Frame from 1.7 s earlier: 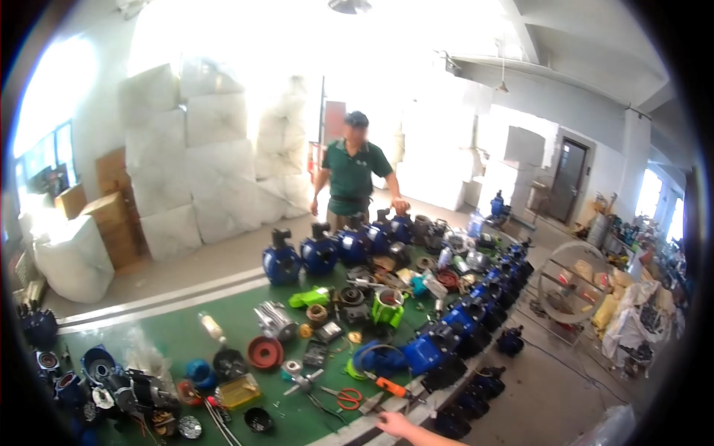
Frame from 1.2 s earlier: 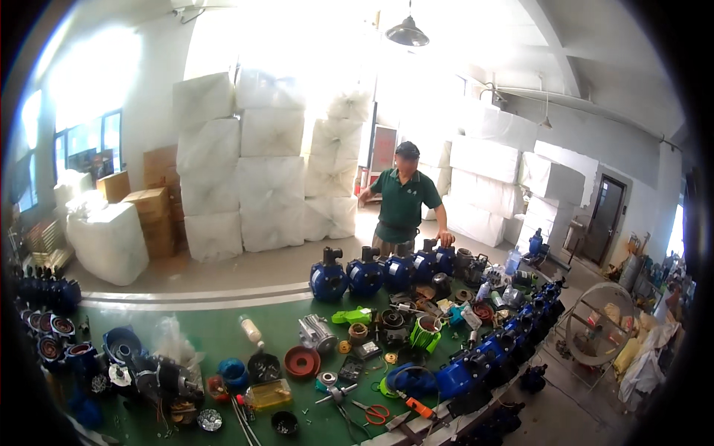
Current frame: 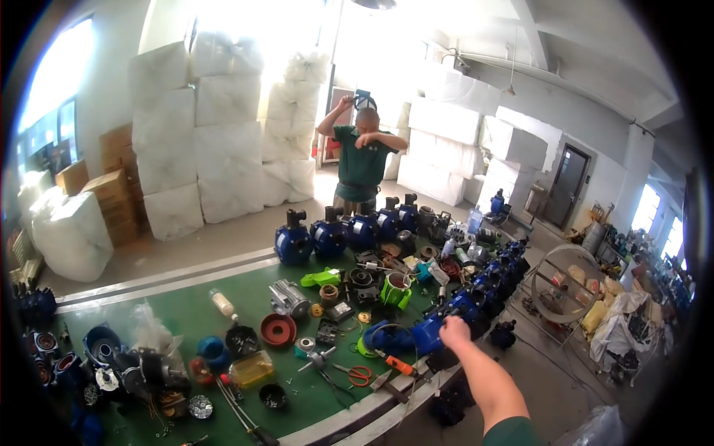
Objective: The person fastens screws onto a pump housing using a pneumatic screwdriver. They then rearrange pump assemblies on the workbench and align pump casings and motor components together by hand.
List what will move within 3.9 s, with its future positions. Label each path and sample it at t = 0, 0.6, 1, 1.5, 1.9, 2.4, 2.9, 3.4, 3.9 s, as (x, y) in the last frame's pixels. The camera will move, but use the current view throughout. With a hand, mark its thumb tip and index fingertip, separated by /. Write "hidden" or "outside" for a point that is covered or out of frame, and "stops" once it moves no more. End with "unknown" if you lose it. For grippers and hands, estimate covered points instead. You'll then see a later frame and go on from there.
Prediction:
right hand: (443, 327)/(445, 324) (472, 307)/(475, 308) (468, 315)/(469, 319) (398, 437)/(401, 429) outside outside outside outside outside

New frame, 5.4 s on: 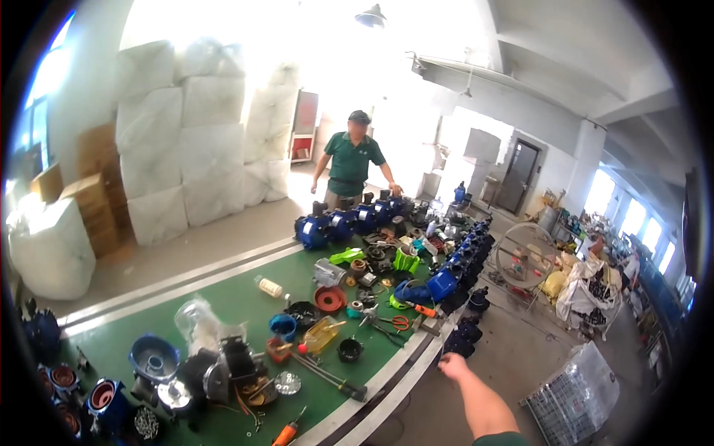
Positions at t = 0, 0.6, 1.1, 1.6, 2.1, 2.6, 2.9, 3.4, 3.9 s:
left hand: outside outside outside outside outside (429, 351)/(420, 347) (450, 282)/(443, 265) stops
right hand: (439, 364)/(441, 358) (462, 270)/(463, 268) (457, 268)/(460, 269) (457, 268)/(458, 267) (453, 268)/(456, 267) (454, 270)/(454, 271) (454, 268)/(452, 269) (457, 266)/(459, 267) (457, 269)/(461, 269)

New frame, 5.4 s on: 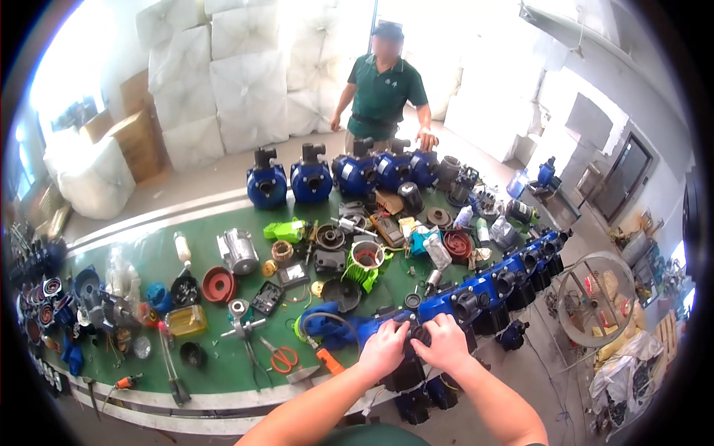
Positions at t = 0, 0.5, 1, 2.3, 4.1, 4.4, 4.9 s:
left hand: (401, 347)/(408, 323) (403, 349)/(408, 328) (384, 349)/(390, 336) (393, 356)/(409, 336) (394, 354)/(390, 330) (396, 355)/(390, 329) (402, 354)/(398, 330)
right hand: (421, 341)/(428, 331) (413, 347)/(415, 337) (409, 343)/(414, 337) (437, 345)/(439, 342) (415, 346)/(417, 341) (413, 339)/(419, 336) (424, 342)/(427, 332)

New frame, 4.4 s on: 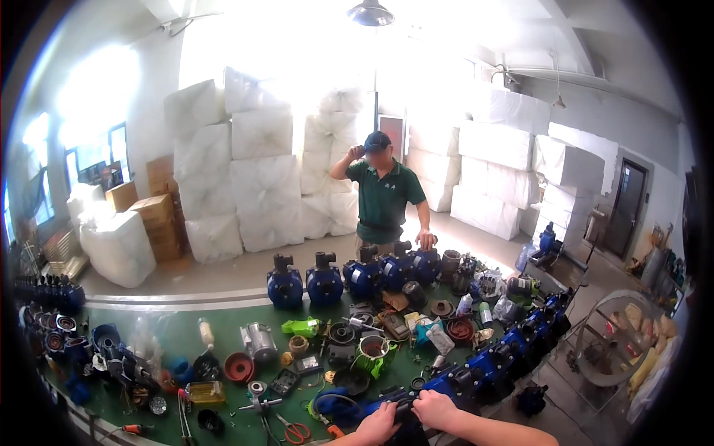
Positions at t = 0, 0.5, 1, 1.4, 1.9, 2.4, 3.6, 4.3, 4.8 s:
small black plastic pump cap: hidden hidden (451, 406) (454, 406) (456, 405) (463, 398) hidden hidden hidden
left hand: (400, 425)/(394, 404) (405, 424)/(401, 405) (408, 427)/(404, 405) outside/(368, 428) outside outside outside (392, 426)/(400, 413) (410, 409)/(419, 397)
right hand: (414, 411)/(419, 408) (424, 413)/(428, 404) (429, 407)/(430, 404) (434, 412)/(434, 409) (432, 409)/(429, 405) (433, 400)/(438, 397) (468, 416)/(470, 415) outside outside

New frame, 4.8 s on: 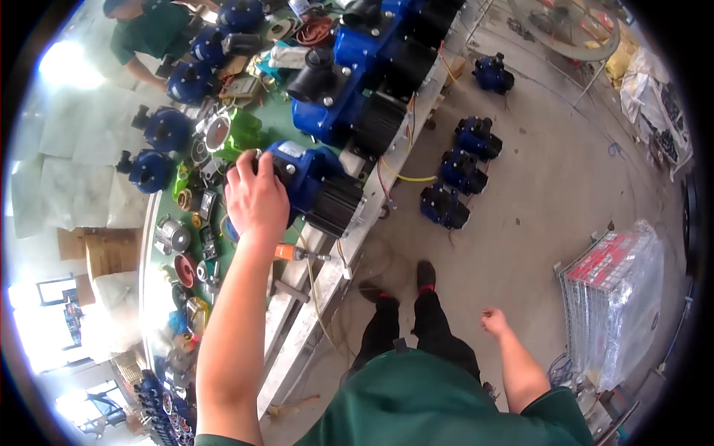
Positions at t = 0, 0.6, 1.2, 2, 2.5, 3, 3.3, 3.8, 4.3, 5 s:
small black plastic pump cap: hidden hidden hidden (380, 410) (380, 410) (380, 410) (380, 410) (380, 410) (369, 398) (373, 387)
left hand: (272, 178)/(266, 154) (270, 259)/(255, 235) (293, 389)/(295, 378) (324, 371)/(333, 362) (311, 381)/(310, 371) (343, 388)/(345, 382) (341, 401)/(346, 398) (335, 412)/(338, 410) (331, 412)/(329, 407) (343, 408)/(349, 404)
right hand: (483, 318)/(482, 312) (491, 339)/(491, 331) (419, 443)/(422, 439) outside (442, 426)/(442, 424) (406, 441)/(411, 437) (382, 441)/(385, 438) (368, 412)/(370, 410) (368, 393)/(367, 394) (423, 441)/(423, 438)

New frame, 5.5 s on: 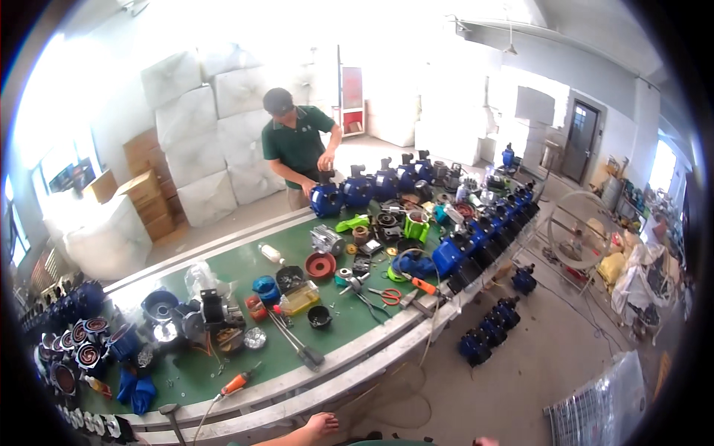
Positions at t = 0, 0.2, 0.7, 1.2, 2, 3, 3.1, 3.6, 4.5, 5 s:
small black plastic pump cap: (447, 397) (475, 358) (439, 240) (427, 202) (416, 197) (399, 195) (393, 192) hidden hidden hidden
left hand: (333, 416)/(336, 416) (320, 412)/(324, 414) outside unknown
right hand: (480, 437)/(478, 439) (479, 353)/(479, 354) (440, 235)/(440, 235) (434, 199)/(427, 199) (417, 196)/(414, 197) (397, 189)/(396, 191) (392, 186)/(392, 189) (377, 209)/(379, 213) (426, 350)/(427, 347) (333, 369)/(327, 348)

